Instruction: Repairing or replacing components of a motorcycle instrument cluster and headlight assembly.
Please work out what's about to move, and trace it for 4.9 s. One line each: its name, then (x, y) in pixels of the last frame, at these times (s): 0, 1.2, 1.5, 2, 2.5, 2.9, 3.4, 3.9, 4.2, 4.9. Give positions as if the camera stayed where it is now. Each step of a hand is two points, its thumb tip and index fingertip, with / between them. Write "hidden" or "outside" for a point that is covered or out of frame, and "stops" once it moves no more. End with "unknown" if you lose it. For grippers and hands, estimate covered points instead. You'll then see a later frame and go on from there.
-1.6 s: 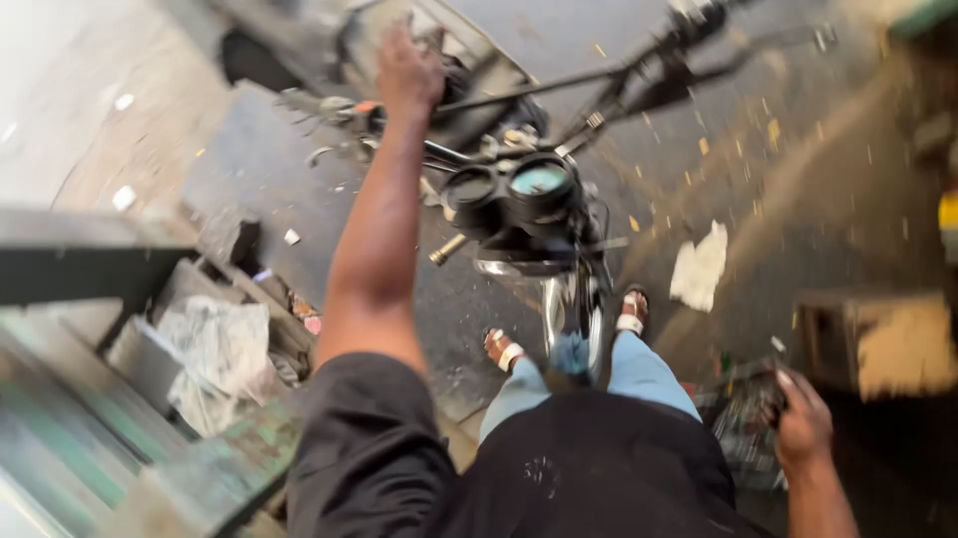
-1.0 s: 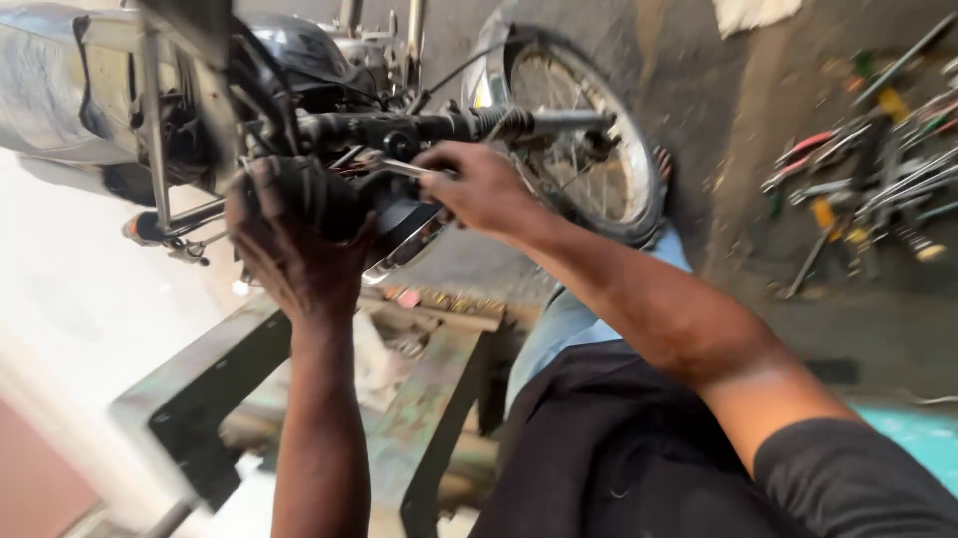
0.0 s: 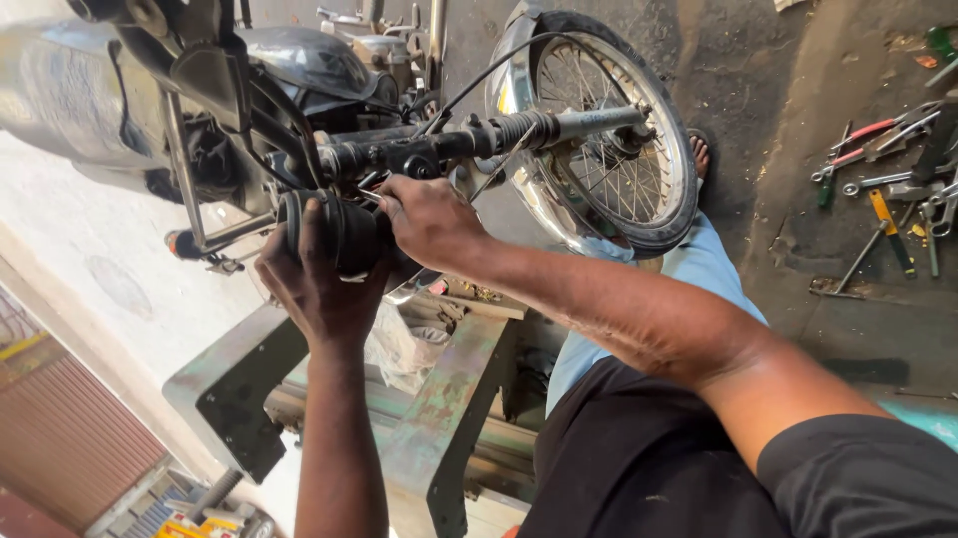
left hand: (381, 245)/(309, 206) (378, 245)/(298, 209) (378, 265)/(302, 218) (364, 300)/(299, 221) (365, 294)/(296, 214) (381, 266)/(298, 216) (378, 261)/(298, 213) (361, 280)/(293, 216) (390, 264)/(297, 216) (380, 264)/(295, 218)
right hand: (381, 197)/(380, 193) (392, 228)/(396, 228) (389, 230)/(391, 222) (396, 235)/(395, 227) (393, 237)/(401, 228) (378, 186)/(389, 191) (372, 191)/(382, 197) (399, 253)/(397, 249) (393, 205)/(409, 225) (409, 239)/(405, 245)

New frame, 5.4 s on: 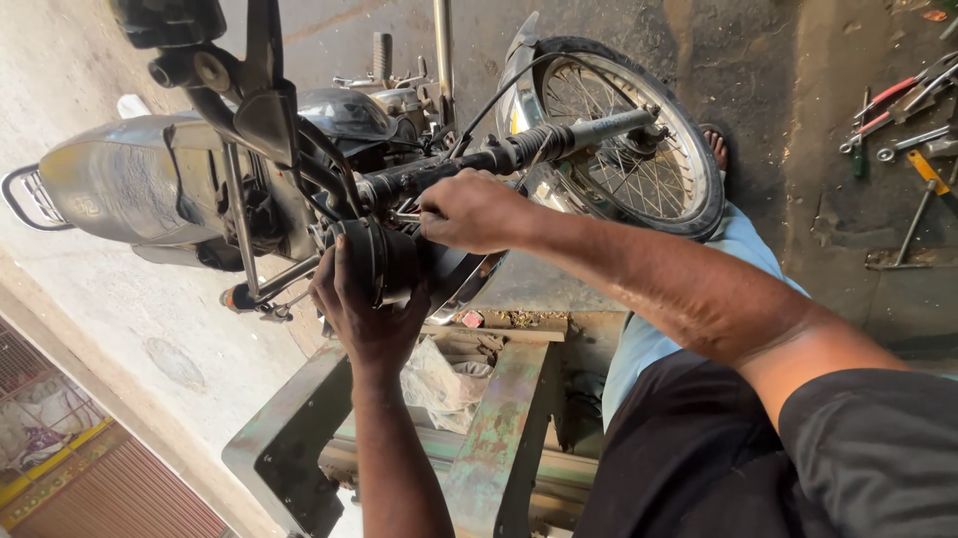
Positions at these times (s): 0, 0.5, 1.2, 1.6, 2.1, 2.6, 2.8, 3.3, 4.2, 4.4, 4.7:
small silver open-end wrench: (413, 217) (410, 220) (414, 210) (418, 210) (424, 209) (420, 202) (468, 173) (598, 95) outside outside outside
left hand: (419, 279)/(340, 239) (418, 281)/(340, 237) (419, 284)/(339, 238) (418, 280)/(331, 233) (541, 338)/(463, 328) (618, 400)/(553, 394) (601, 387)/(558, 380) (430, 208)/(430, 209) (437, 192)/(440, 194) (425, 194)/(431, 196) (427, 190)/(426, 195)
right hand: (428, 220)/(442, 227) (421, 225)/(438, 236) (417, 208)/(440, 213) (445, 280)/(451, 263) (431, 208)/(449, 210) (424, 199)/(447, 210) (441, 250)/(451, 244) (612, 101)/(635, 80) outside outside outside

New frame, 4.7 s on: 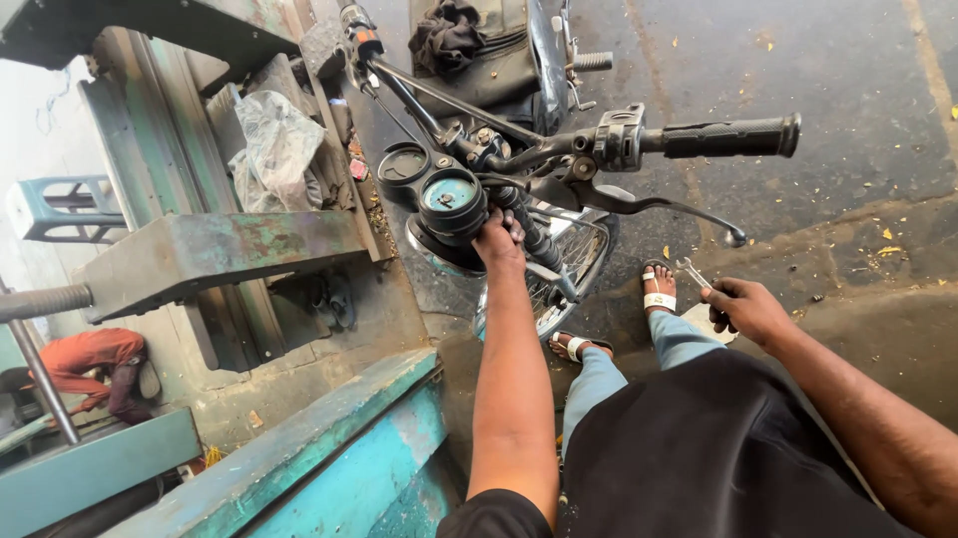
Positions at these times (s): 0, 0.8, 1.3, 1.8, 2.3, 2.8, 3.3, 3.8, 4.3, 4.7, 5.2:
small silver open-end wrench: (699, 278) (714, 284) (710, 279) (713, 277) (716, 279) (714, 281) (718, 287) (725, 288) (714, 286) (633, 249) (522, 198)
left hand: (498, 205)/(494, 204) (493, 211)/(492, 205) (495, 210)/(492, 207) (494, 208)/(494, 210) (494, 208)/(494, 208) (498, 206)/(493, 207) (493, 209)/(491, 210) (491, 210)/(490, 208) (485, 212)/(488, 216) (493, 208)/(480, 208) (489, 208)/(473, 195)
right hand: (702, 292)/(706, 307) (720, 299)/(721, 310) (715, 290)/(717, 302) (719, 289)/(719, 301) (721, 292)/(722, 304) (720, 295)/(722, 308) (722, 301)/(722, 312) (729, 302)/(726, 314) (719, 298)/(719, 311) (638, 276)/(637, 256) (520, 207)/(516, 194)

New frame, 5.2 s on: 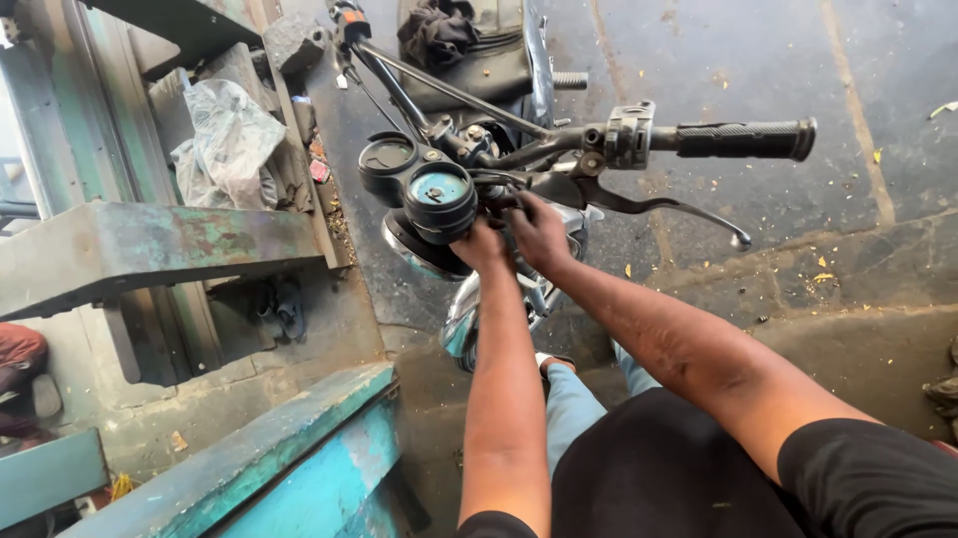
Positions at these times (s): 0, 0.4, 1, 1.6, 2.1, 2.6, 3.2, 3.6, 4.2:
small silver open-end wrench: (516, 200) (518, 199) hidden hidden hidden hidden hidden (670, 336) hidden
left hand: (480, 209)/(462, 195) (485, 205)/(474, 195) (474, 202)/(466, 194) (476, 204)/(474, 195) (484, 210)/(477, 198) (482, 207)/(473, 197) (484, 193)/(477, 187) stops
right hand: (514, 208)/(510, 196) (510, 204)/(510, 204) (485, 205)/(494, 194) (488, 204)/(497, 198) (490, 206)/(494, 200) (490, 200)/(505, 181) (495, 192)/(504, 170) (565, 311)/(546, 295) (723, 340)/(677, 277)

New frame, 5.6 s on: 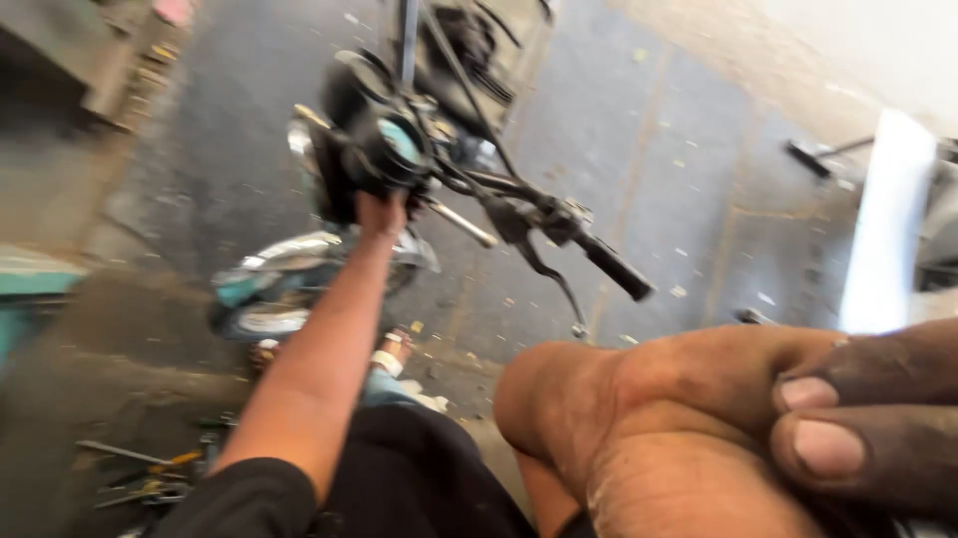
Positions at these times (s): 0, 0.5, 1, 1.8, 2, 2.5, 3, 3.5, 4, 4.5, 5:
left hand: (407, 183)/(400, 171) (408, 182)/(409, 185) (407, 176)/(411, 177) (410, 182)/(395, 164) (413, 181)/(392, 157) (404, 188)/(388, 168) (403, 186)/(394, 174) (392, 180)/(382, 169) (389, 182)/(379, 176) (399, 190)/(397, 182) (398, 187)/(388, 175)

